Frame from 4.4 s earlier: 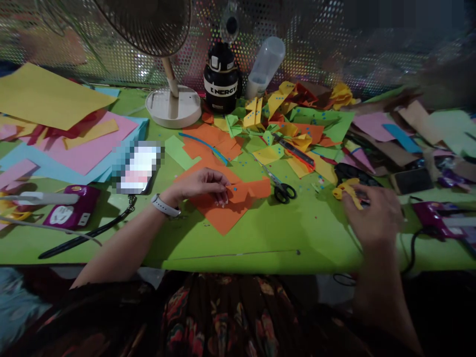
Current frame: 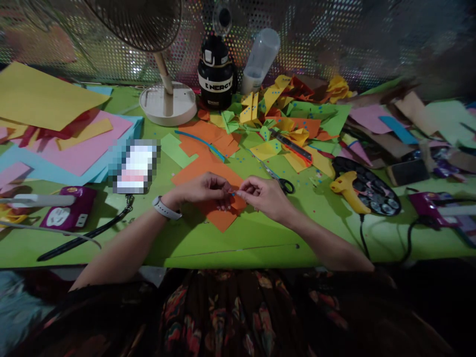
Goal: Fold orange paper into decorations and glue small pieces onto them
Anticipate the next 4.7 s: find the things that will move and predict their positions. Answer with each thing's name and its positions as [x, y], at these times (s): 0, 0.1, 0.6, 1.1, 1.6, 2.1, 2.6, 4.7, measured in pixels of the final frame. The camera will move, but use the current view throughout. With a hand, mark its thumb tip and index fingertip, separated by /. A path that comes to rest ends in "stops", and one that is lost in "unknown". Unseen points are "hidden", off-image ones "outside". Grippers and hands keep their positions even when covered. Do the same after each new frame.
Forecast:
folded orange paper decoration with blue dots: [237, 197] [236, 197] [237, 195] [238, 195] [237, 195] [238, 198] [241, 184] [222, 161]
left hand: [233, 197]/[233, 200] [233, 197]/[233, 200] [233, 201]/[232, 198] [236, 198]/[232, 202] [235, 199]/[232, 200] [239, 197]/[234, 203] [219, 156]/[220, 179] [218, 162]/[221, 163]
right hand: [236, 193]/[240, 194] [236, 193]/[240, 194] [241, 189]/[239, 188] [241, 190]/[240, 192] [240, 189]/[240, 193] [239, 190]/[239, 194] [248, 174]/[249, 175] unknown

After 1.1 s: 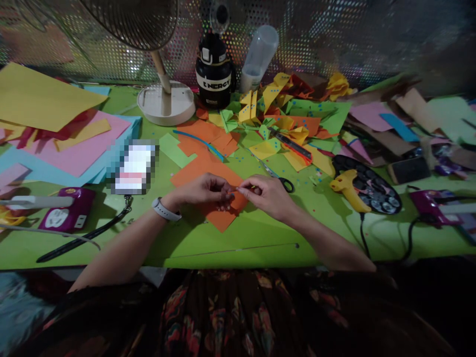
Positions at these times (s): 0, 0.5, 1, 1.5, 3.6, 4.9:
yellow hot glue gun: [348, 186] [348, 186] [348, 186] [348, 186] hidden [243, 178]
folded orange paper decoration with blue dots: [237, 194] [236, 195] [237, 197] [240, 184] [221, 160] [222, 161]
left hand: [234, 198]/[231, 201] [233, 199]/[231, 200] [237, 197]/[233, 203] [217, 156]/[219, 179] [217, 162]/[220, 163] [218, 164]/[221, 164]
right hand: [240, 189]/[239, 192] [239, 189]/[239, 192] [238, 190]/[238, 193] [247, 174]/[248, 175] unknown

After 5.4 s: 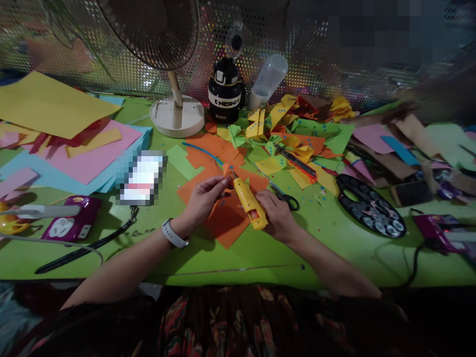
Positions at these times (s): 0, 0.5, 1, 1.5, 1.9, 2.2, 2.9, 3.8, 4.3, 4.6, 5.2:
yellow hot glue gun: [249, 201] [249, 203] [356, 201] [355, 210] [352, 208] [351, 208] [357, 216] stops
folded orange paper decoration with blue dots: [232, 178] [231, 177] [225, 176] [222, 174] [220, 173] [220, 173] [214, 172] [221, 176] [233, 185] stops
left hand: [227, 181]/[231, 181] [227, 179]/[228, 179] [222, 172]/[220, 173] [218, 168]/[216, 170] [216, 167]/[216, 169] [216, 168]/[215, 170] [212, 166]/[210, 167] [218, 170]/[218, 173] [233, 187]/[234, 186] [235, 189]/[235, 187] [236, 190]/[235, 189]
right hand: [253, 212]/[248, 199] [253, 214]/[249, 201] [336, 207]/[355, 206] [351, 219]/[364, 209] [339, 204]/[354, 197] [336, 205]/[360, 190] [228, 219]/[222, 196] [268, 185]/[229, 184] [248, 204]/[232, 175] [244, 203]/[233, 174] [249, 200]/[237, 175]

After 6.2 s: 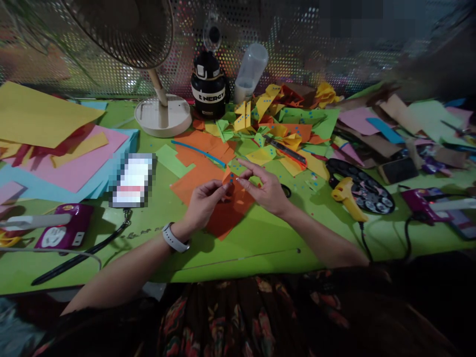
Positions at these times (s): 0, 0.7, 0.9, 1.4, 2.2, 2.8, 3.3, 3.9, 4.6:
folded orange paper decoration with blue dots: [233, 182] [232, 183] [231, 183] [233, 182] [239, 192] [240, 197] [235, 173] [237, 178] [237, 178]
left hand: [230, 185]/[230, 189] [231, 188]/[226, 187] [231, 188]/[225, 188] [224, 181]/[222, 183] [231, 183]/[229, 178] [236, 213]/[241, 188] [230, 190]/[226, 173] [231, 193]/[228, 184] [230, 192]/[228, 185]
right hand: [240, 180]/[233, 161] [239, 180]/[234, 161] [238, 182]/[233, 162] [242, 178]/[239, 161] [245, 176]/[240, 168] [248, 186]/[238, 175] [246, 179]/[243, 179] [239, 185]/[235, 184] [239, 186]/[236, 186]

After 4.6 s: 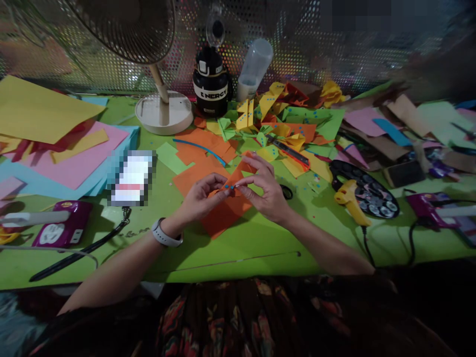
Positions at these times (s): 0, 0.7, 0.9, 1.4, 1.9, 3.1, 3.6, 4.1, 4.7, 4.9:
yellow hot glue gun: [350, 199] [350, 199] [350, 199] [350, 199] [350, 199] hidden [347, 195] [366, 180] [254, 184] [256, 185]
folded orange paper decoration with blue dots: [237, 178] [237, 178] [238, 178] [240, 196] [239, 198] [233, 167] [227, 163] [225, 164] [225, 169] [225, 170]
left hand: [230, 192]/[229, 186] [231, 193]/[227, 187] [231, 192]/[227, 187] [237, 204]/[234, 198] [238, 204]/[238, 189] [219, 177]/[217, 177] [214, 173]/[212, 173] [213, 172]/[211, 173] [217, 176]/[215, 176] [218, 177]/[215, 177]
right hand: [239, 187]/[236, 186] [240, 189]/[234, 188] [239, 190]/[235, 189] [242, 184]/[243, 187] [238, 188]/[236, 187] [308, 168]/[307, 158] [344, 206]/[355, 199] [335, 183]/[339, 183] [244, 199]/[246, 195] [244, 198]/[246, 194]

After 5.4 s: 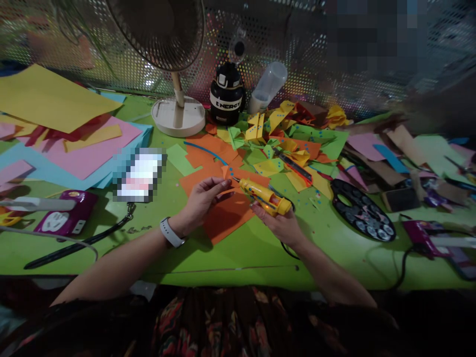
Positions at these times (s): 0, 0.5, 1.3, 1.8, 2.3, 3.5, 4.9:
yellow hot glue gun: [264, 196] [256, 204] [256, 205] [257, 207] [257, 206] [258, 206] [332, 204]
right hand: [251, 208]/[250, 204] [254, 217]/[253, 206] [254, 216]/[254, 208] [255, 216]/[255, 209] [255, 217]/[255, 209] [256, 218]/[258, 211] [312, 207]/[306, 202]

